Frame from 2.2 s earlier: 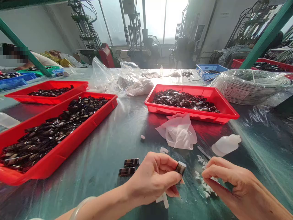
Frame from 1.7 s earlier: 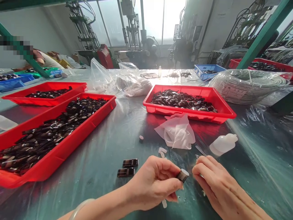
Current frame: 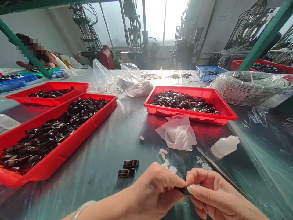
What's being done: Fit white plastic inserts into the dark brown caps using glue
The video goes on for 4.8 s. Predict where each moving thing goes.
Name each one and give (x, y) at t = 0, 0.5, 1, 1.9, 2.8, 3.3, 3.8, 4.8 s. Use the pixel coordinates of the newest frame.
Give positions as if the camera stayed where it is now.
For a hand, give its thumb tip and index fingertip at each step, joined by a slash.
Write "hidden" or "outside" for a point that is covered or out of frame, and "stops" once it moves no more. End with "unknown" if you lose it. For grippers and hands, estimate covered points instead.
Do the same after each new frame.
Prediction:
dark brown cap: (184, 190) (171, 128) hidden hidden hidden hidden hidden hidden
dark brown cap: (131, 164) (131, 164) (131, 164) (185, 190) (186, 190) (182, 183) (181, 179) (193, 197)
white plastic glue bottle: (225, 147) (225, 147) (225, 147) (225, 147) (225, 147) (225, 147) (224, 146) (209, 180)
left hand: (186, 196)/(187, 215) (179, 130)/(178, 131) (169, 130)/(167, 129) (191, 189)/(190, 185) (192, 174)/(181, 186) (188, 167)/(181, 178) (190, 179)/(182, 177) (201, 212)/(200, 210)
right hand: (189, 185)/(189, 188) (193, 173)/(185, 175) (191, 181)/(186, 184) (182, 199)/(186, 212) unknown

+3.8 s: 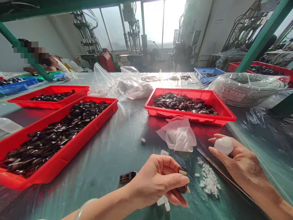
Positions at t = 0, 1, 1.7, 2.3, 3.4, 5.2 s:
dark brown cap: (183, 179) (194, 196) (194, 197) (197, 201) (189, 186) (170, 156)
white plastic glue bottle: (224, 146) (210, 179) (210, 181) (212, 183) (218, 162) (227, 146)
left hand: (192, 178)/(183, 177) (203, 211)/(202, 209) (201, 212)/(202, 210) (203, 214)/(203, 210) (196, 193)/(194, 192) (169, 143)/(174, 157)
right hand: (210, 148)/(211, 139) (214, 182)/(196, 163) (218, 187)/(196, 168) (216, 185)/(198, 167) (214, 161)/(207, 147) (214, 167)/(209, 166)

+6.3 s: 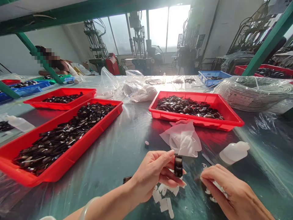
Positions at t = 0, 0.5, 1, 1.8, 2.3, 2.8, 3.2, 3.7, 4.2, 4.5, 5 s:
dark brown cap: (178, 166) (197, 194) (183, 171) (184, 173) (195, 189) (194, 190) (194, 191) (194, 197) (187, 181) (196, 194) (197, 196)
white plastic insert: hidden hidden hidden (189, 203) (201, 180) (196, 182) (195, 184) (192, 178) (189, 173) (199, 189) (199, 192)
left hand: (175, 149)/(181, 167) (206, 203)/(203, 200) (191, 171)/(190, 174) (191, 172)/(190, 175) (205, 196)/(200, 196) (204, 197)/(202, 199) (201, 198)/(203, 201) (202, 205)/(205, 209) (195, 188)/(194, 189) (201, 204)/(200, 204) (200, 207)/(201, 209)
right hand: (208, 180)/(207, 189) (209, 188)/(208, 189) (202, 191)/(201, 202) (195, 208)/(186, 205) (207, 190)/(201, 182) (203, 191)/(194, 183) (201, 194)/(196, 187) (204, 198)/(194, 190) (199, 189)/(201, 200) (205, 187)/(205, 193) (202, 190)/(200, 197)

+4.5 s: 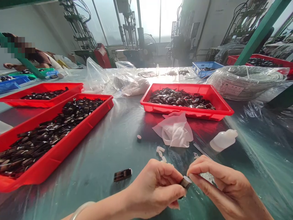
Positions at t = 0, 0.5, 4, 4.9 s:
dark brown cap: (123, 175) (123, 175) (184, 189) (182, 179)
left hand: (188, 194)/(188, 193) (188, 196)/(189, 198) (192, 180)/(188, 175) (194, 177)/(186, 185)
right hand: (194, 176)/(193, 183) (190, 180)/(189, 187) unknown

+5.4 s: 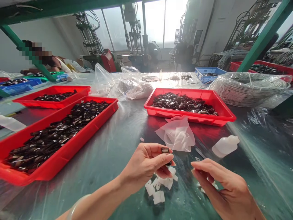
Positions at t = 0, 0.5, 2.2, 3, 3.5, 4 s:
dark brown cap: (166, 155) (172, 166) (189, 201) (189, 201) (181, 182) (163, 151)
white plastic glue bottle: (225, 146) (221, 145) (207, 184) (208, 186) (222, 146) (223, 144)
left hand: (176, 153)/(175, 157) (183, 173)/(182, 174) (198, 219)/outside (198, 218)/outside (191, 194)/(190, 195) (172, 151)/(172, 159)
right hand: (198, 173)/(193, 167) (211, 146)/(214, 136) (207, 184)/(194, 171) (212, 184)/(194, 172) (209, 147)/(212, 137) (212, 163)/(212, 156)

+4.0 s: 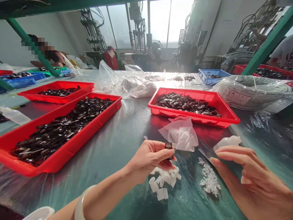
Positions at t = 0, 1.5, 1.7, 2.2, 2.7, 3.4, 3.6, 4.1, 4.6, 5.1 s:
dark brown cap: (168, 149) (183, 167) (188, 179) (189, 182) (188, 187) (187, 180) (188, 181) (192, 190) (193, 195) (193, 197)
white plastic insert: hidden (194, 166) (192, 173) (191, 176) (190, 181) (189, 175) (190, 175) (197, 187) (199, 194) (198, 194)
left hand: (177, 149)/(177, 157) (192, 175)/(190, 182) (195, 190)/(194, 198) (192, 194)/(192, 202) (191, 201)/(191, 211) (191, 191)/(189, 201) (192, 191)/(190, 203) (195, 201)/(201, 212) (193, 205)/outside (192, 207)/(187, 216)
right hand: (217, 162)/(217, 155) (201, 173)/(196, 173) (199, 178)/(197, 181) (197, 186)/(192, 178) (196, 189)/(188, 189) (201, 180)/(205, 194) (204, 179)/(209, 194) (203, 178)/(211, 194) (196, 183)/(201, 194) (199, 189)/(196, 192)

